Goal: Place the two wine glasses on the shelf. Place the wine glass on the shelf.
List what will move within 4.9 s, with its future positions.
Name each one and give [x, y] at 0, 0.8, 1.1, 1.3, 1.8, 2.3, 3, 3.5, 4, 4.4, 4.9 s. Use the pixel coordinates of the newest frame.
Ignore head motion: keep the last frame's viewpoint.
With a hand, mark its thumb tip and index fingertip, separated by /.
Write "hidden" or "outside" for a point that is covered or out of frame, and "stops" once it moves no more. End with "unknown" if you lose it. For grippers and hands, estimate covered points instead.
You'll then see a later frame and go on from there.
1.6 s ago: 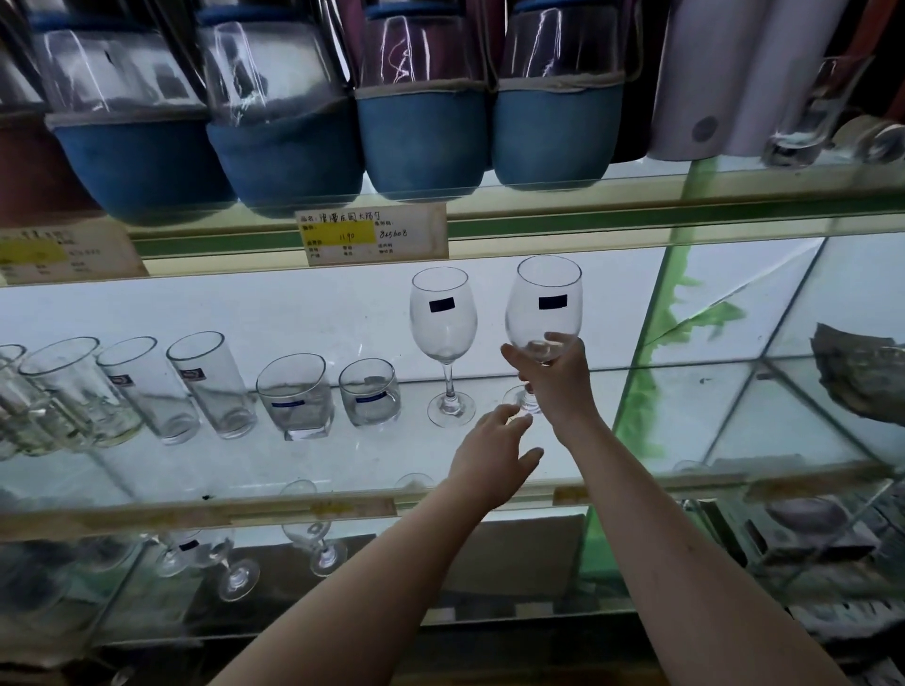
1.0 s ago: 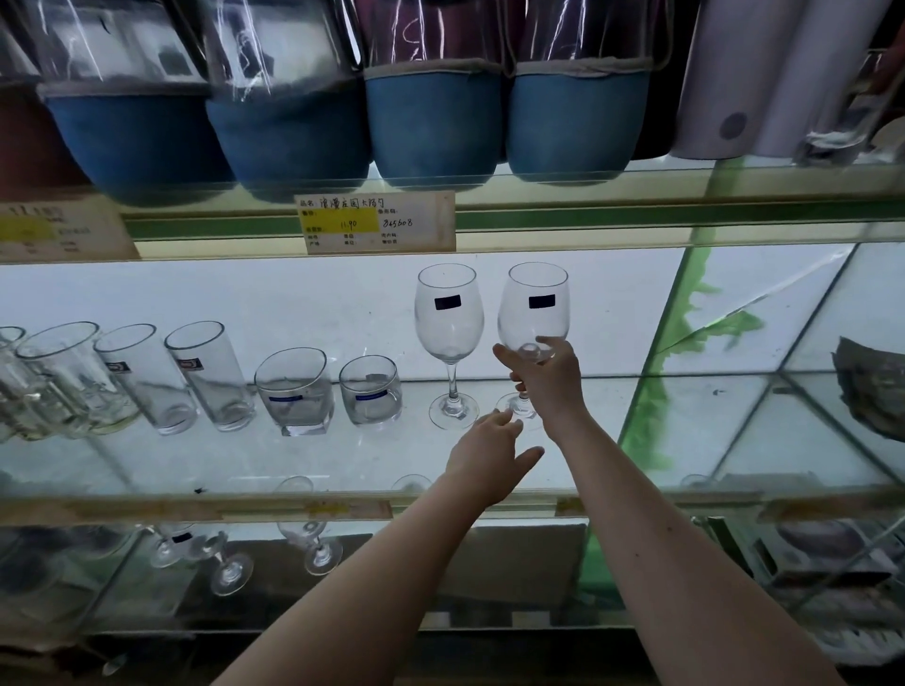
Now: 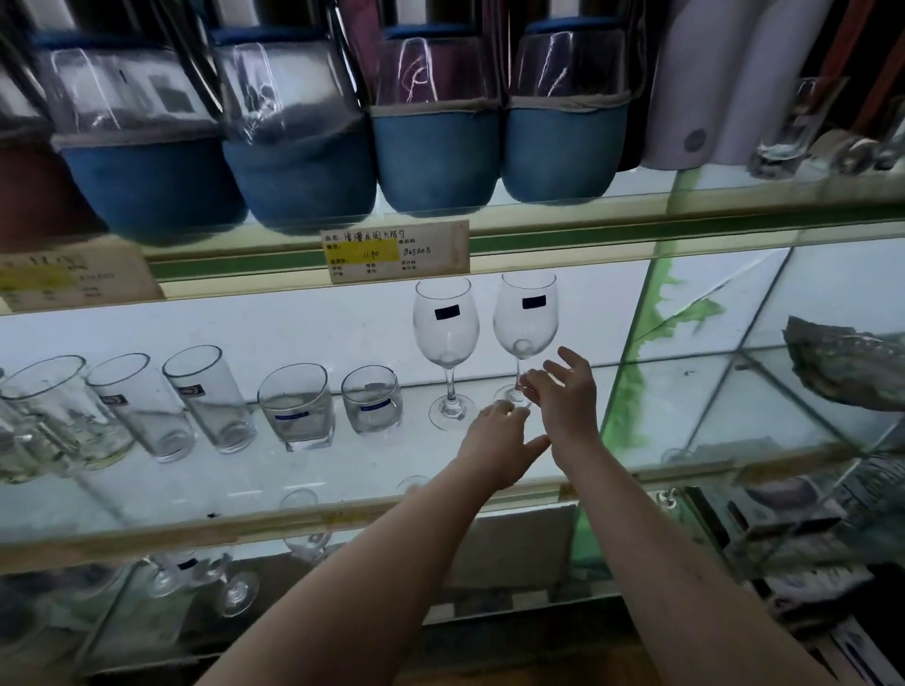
left hand: [545, 432]/[527, 407] [495, 387]/[492, 381] [481, 470]/[479, 460] [413, 519]/[419, 505] outside unknown
right hand: [528, 373]/[553, 351] [543, 378]/[554, 354] [550, 458]/[554, 428] [501, 503]/[505, 471] outside outside outside outside outside outside outside

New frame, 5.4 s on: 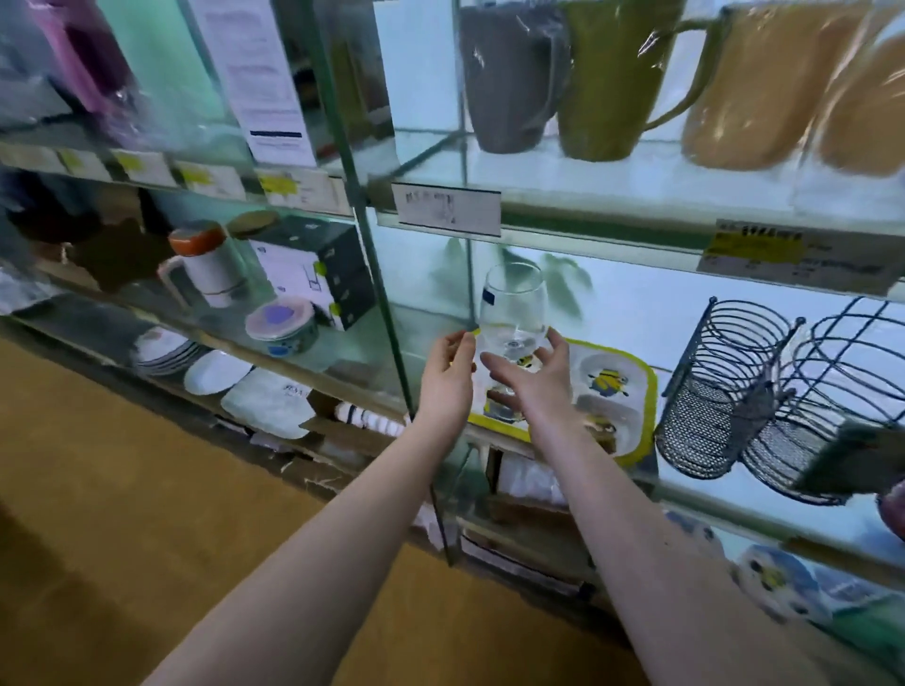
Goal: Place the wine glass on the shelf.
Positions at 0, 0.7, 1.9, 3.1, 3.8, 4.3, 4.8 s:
clear wine glass with dark label: [865, 99] [865, 99] [865, 99] outside outside hidden hidden
left hand: [467, 332]/[472, 334] [460, 334]/[472, 342] outside outside outside unknown

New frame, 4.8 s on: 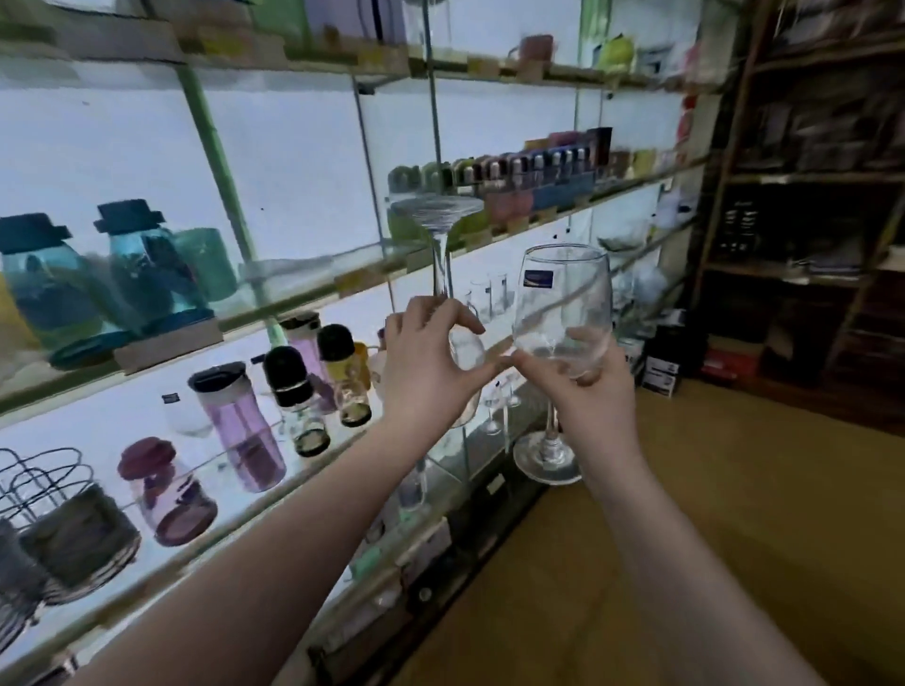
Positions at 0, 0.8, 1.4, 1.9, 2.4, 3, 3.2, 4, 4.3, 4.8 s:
clear wine glass with dark label: [560, 342] [642, 278] [735, 253] [761, 241] [722, 222] [706, 227] [715, 216] [675, 217] [651, 220] [618, 229]
clear wine glass with dark label: [447, 320] [572, 279] [676, 248] [696, 241] [675, 229] [672, 234] [682, 226] [654, 226] [628, 237] [604, 252]
left hand: [514, 353]/[478, 332] [602, 294]/[595, 288] [703, 265]/[695, 258] [719, 254]/[714, 248] [695, 239]/[690, 234] [687, 242]/[682, 237] [698, 231]/[687, 226] [666, 231]/[653, 226] [639, 241]/[629, 233] [613, 252]/[604, 248]
right hand: [516, 352]/[559, 329] [616, 295]/[646, 271] [714, 268]/[727, 258] [742, 259]/[748, 248] [709, 239]/[715, 230] [699, 241]/[697, 237] [709, 232]/[707, 224] [669, 226]/[661, 223] [645, 228]/[640, 225] [613, 237]/[610, 238]

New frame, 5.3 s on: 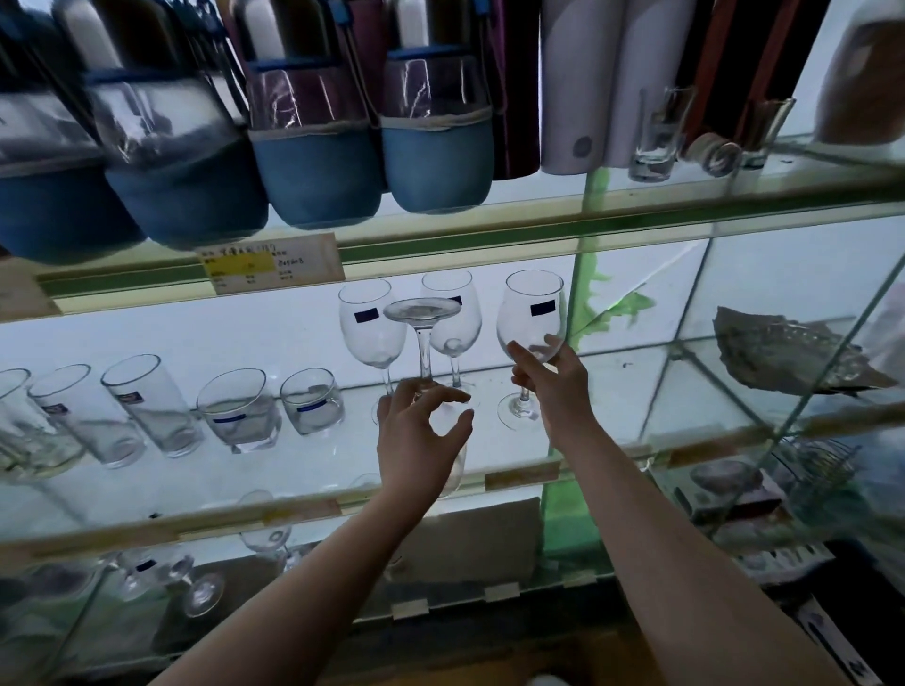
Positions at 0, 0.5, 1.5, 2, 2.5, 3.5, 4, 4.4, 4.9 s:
clear wine glass with dark label: [428, 399] [431, 377] [437, 376] [456, 389] [466, 417] [529, 446] [517, 426] [561, 382] [602, 322]
left hand: [469, 411]/[470, 396] [470, 389]/[470, 374] [478, 386]/[477, 373] [508, 393]/[506, 380] [482, 389]/[507, 396] [482, 380]/[518, 410] [450, 354]/[507, 382] [510, 365]/[547, 390] [570, 384]/[577, 375]
right hand: [510, 346]/[535, 336] [507, 333]/[529, 323] [505, 402]/[505, 384] [513, 375]/[500, 364] [493, 386]/[474, 385] [539, 392]/[496, 416] [553, 368]/[496, 399] [612, 340]/[549, 372] [604, 305]/[605, 316]

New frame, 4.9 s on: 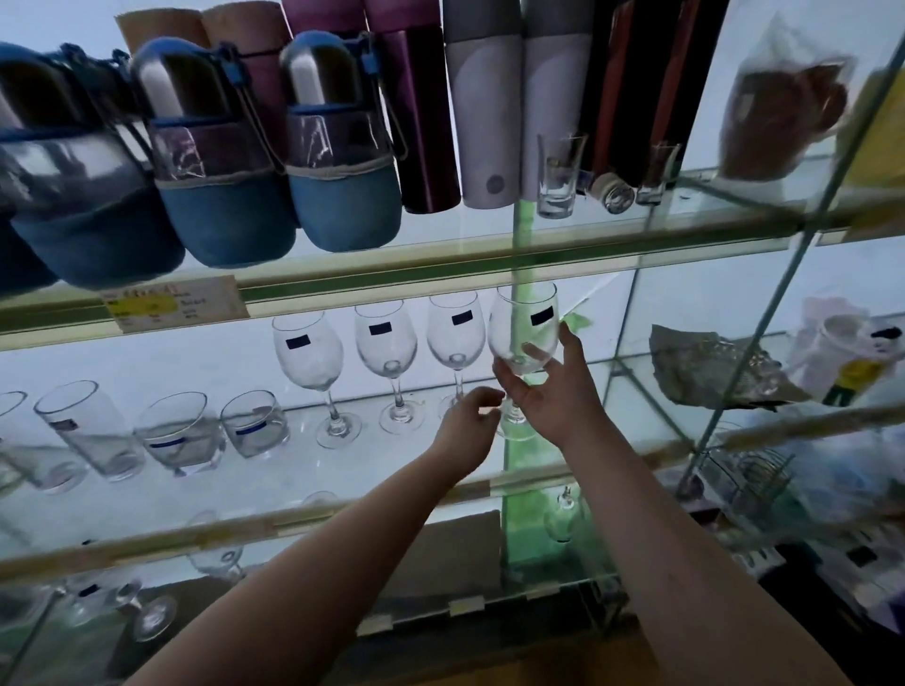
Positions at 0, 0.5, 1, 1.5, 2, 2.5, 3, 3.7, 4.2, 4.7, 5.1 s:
clear wine glass with dark label: [522, 347] [526, 334] [514, 331] [513, 330] [523, 371] stops
left hand: [496, 406]/[505, 397] [532, 431]/[524, 408] [528, 435]/[518, 408] [530, 435]/[518, 409] [540, 425]/[523, 388] [529, 405]/[525, 379] [551, 441]/[544, 410] [547, 635]/[530, 600] [465, 608]/[458, 576] [514, 558]/[506, 538] [518, 546]/[513, 530]
right hand: [517, 333]/[530, 339] [498, 351]/[549, 322] [522, 324]/[522, 334] [537, 320]/[517, 339] [565, 344]/[542, 356] [602, 358]/[568, 365] [633, 415]/[594, 410] [615, 591]/[593, 584] [537, 583]/[533, 567] [567, 545]/[575, 532] [563, 518]/[574, 503]

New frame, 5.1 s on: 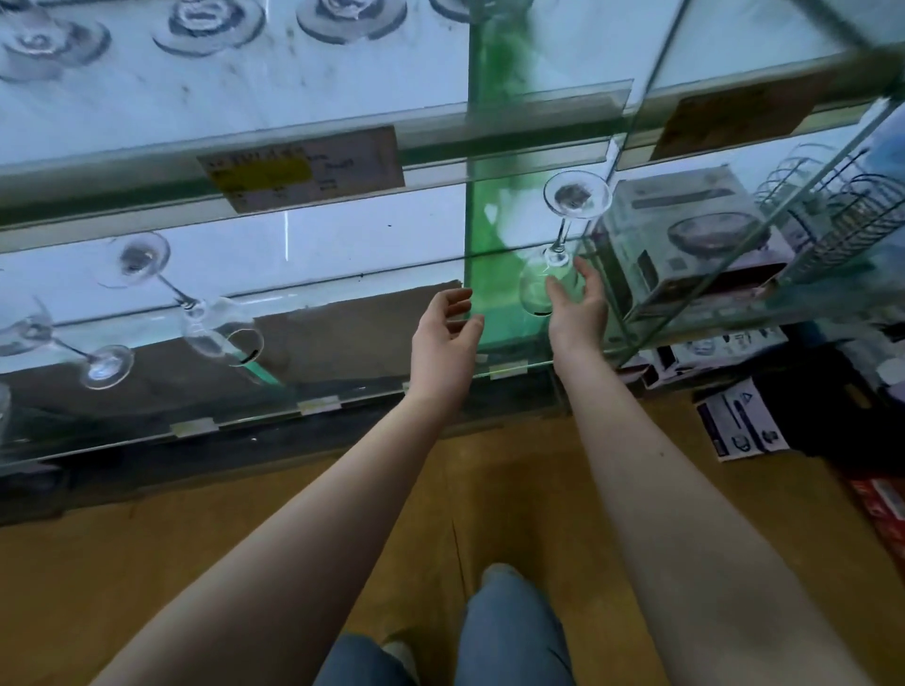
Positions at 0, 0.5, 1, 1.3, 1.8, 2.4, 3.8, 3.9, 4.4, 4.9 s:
clear wine glass with dark label: [556, 257] [555, 256] [476, 335] [337, 389] [293, 393] [293, 445] hidden hidden hidden hidden
clear wine glass with dark label: [202, 315] [202, 315] [202, 315] [202, 315] [193, 312] [207, 385] hidden hidden hidden hidden
left hand: [475, 310]/[470, 289] [456, 319]/[453, 299] [378, 359]/[366, 343] [213, 356]/[196, 358] [258, 335]/[235, 295] [272, 411]/[254, 368] unknown
right hand: [550, 276]/[569, 256] [545, 237]/[550, 236] [495, 302]/[475, 309] [362, 349]/[336, 353] [321, 354]/[296, 358] [322, 395]/[298, 397] unknown

